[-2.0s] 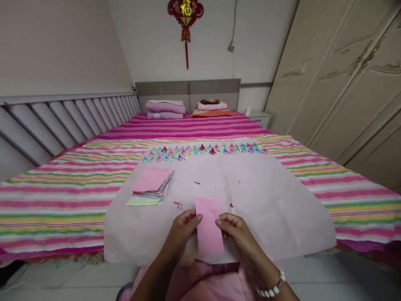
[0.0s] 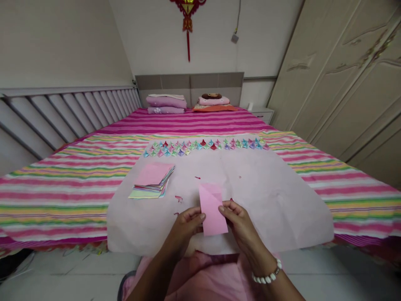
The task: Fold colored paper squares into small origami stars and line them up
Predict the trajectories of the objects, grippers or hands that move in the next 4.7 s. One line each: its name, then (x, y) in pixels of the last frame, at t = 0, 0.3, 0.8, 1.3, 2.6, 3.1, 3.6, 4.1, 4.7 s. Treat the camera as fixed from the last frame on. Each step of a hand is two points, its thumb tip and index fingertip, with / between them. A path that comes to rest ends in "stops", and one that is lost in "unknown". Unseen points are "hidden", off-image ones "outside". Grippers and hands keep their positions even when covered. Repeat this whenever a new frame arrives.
pink paper square: (212, 210) (212, 210) (205, 202) (198, 207) (200, 209) (203, 208) (207, 215) (211, 226) (216, 229)
left hand: (207, 213)/(211, 209) (208, 217)/(210, 211) (204, 211)/(205, 209) (200, 212)/(203, 197) (209, 217)/(209, 212) (206, 212)/(205, 208) (207, 214)/(208, 206) (210, 218)/(213, 210) (213, 223)/(211, 222)
right hand: (220, 206)/(219, 207) (221, 206)/(217, 203) (217, 215)/(217, 198) (220, 217)/(215, 216) (213, 214)/(218, 218) (212, 214)/(214, 218) (211, 214)/(211, 214) (217, 210)/(217, 209) (221, 209)/(219, 204)

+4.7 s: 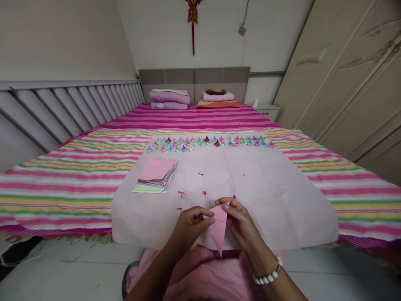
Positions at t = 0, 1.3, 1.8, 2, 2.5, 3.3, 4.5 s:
pink paper square: (219, 225) (210, 207) (211, 212) (209, 214) (210, 209) (207, 208) (202, 207)
left hand: (216, 219)/(214, 217) (209, 213)/(207, 205) (203, 207)/(204, 210) (197, 203)/(201, 206) (202, 206)/(203, 206) (203, 206)/(200, 213) (203, 206)/(199, 214)
right hand: (224, 205)/(222, 200) (227, 200)/(223, 200) (223, 204)/(218, 203) (220, 209)/(220, 211) (221, 206)/(221, 210) (220, 206)/(217, 208) (220, 218)/(213, 206)

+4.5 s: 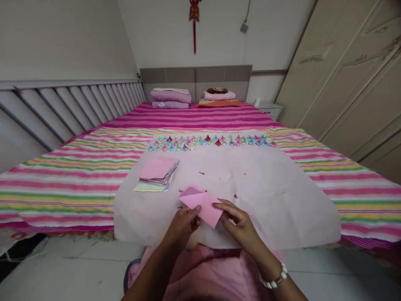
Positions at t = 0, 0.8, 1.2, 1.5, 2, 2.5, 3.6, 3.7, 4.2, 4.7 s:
pink paper square: (204, 206) (205, 202) (213, 213) (213, 214) (216, 218) (216, 221) (221, 209) (222, 208) (229, 204) (230, 217)
left hand: (204, 205)/(200, 213) (206, 207)/(206, 212) (214, 218)/(213, 218) (212, 218)/(200, 208) (213, 221)/(207, 209) (212, 218)/(209, 214) (214, 208)/(210, 203) (216, 207)/(211, 203) (226, 203)/(229, 204) (225, 203)/(227, 210)
right hand: (221, 217)/(214, 205) (214, 213)/(218, 211) (218, 207)/(218, 211) (220, 205)/(222, 213) (224, 200)/(224, 190) (220, 213)/(218, 197) (218, 208)/(224, 214) (221, 205)/(227, 213) (227, 207)/(231, 216) (234, 203)/(233, 215)

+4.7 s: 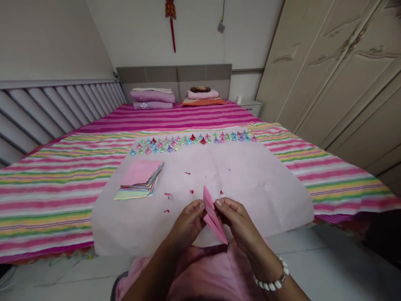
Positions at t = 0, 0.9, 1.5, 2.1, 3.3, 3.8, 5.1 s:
pink paper square: (212, 216) (212, 218) (211, 201) (209, 206) (207, 199) (204, 199) (207, 201)
left hand: (207, 202)/(210, 208) (206, 205)/(210, 212) (213, 205)/(205, 193) (208, 209)/(203, 195) (206, 207)/(207, 202) (207, 206)/(206, 207) (205, 212)/(207, 210)
right hand: (215, 201)/(215, 212) (213, 204)/(215, 210) (211, 206)/(207, 203) (215, 205)/(207, 204) (208, 208)/(210, 207) (206, 211)/(209, 213) (207, 212)/(208, 212)

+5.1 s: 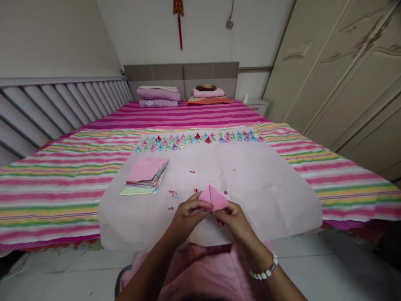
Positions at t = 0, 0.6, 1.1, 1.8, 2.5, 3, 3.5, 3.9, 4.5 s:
pink paper square: (212, 200) (211, 205) (209, 206) (209, 203) (210, 206) (207, 208) (207, 208) (206, 212) (207, 208)
left hand: (210, 211)/(212, 209) (208, 208)/(212, 204) (205, 207)/(210, 201) (209, 210)/(211, 206) (208, 212)/(212, 204) (209, 211)/(209, 204) (206, 209)/(209, 204) (207, 211)/(207, 212) (208, 213)/(208, 205)
right hand: (211, 211)/(212, 211) (205, 218)/(209, 219) (213, 204)/(214, 222) (210, 212)/(211, 216) (212, 207)/(215, 210) (211, 210)/(210, 199) (211, 208)/(208, 207) (210, 208)/(210, 214) (211, 206)/(214, 213)

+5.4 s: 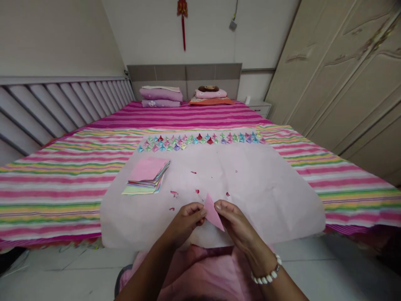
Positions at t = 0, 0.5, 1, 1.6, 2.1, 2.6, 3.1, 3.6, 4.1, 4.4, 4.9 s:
pink paper square: (212, 213) (213, 211) (212, 202) (212, 209) (210, 202) (210, 204) (207, 205) (207, 204) (208, 203) (209, 204) (211, 202)
left hand: (208, 210)/(206, 218) (209, 208)/(208, 216) (213, 204)/(211, 208) (211, 206)/(212, 202) (209, 206)/(212, 207) (212, 203)/(212, 202) (206, 191)/(201, 206) (206, 193)/(206, 205) (206, 194)/(206, 203) (208, 196)/(207, 203) (208, 202)/(205, 197)
right hand: (215, 205)/(216, 214) (213, 210)/(211, 210) (213, 204)/(211, 208) (215, 205)/(212, 202) (216, 200)/(211, 202) (207, 210)/(212, 215) (205, 210)/(209, 220) (206, 210)/(211, 219) (206, 212)/(208, 217) (212, 206)/(212, 194) (214, 204)/(214, 194)

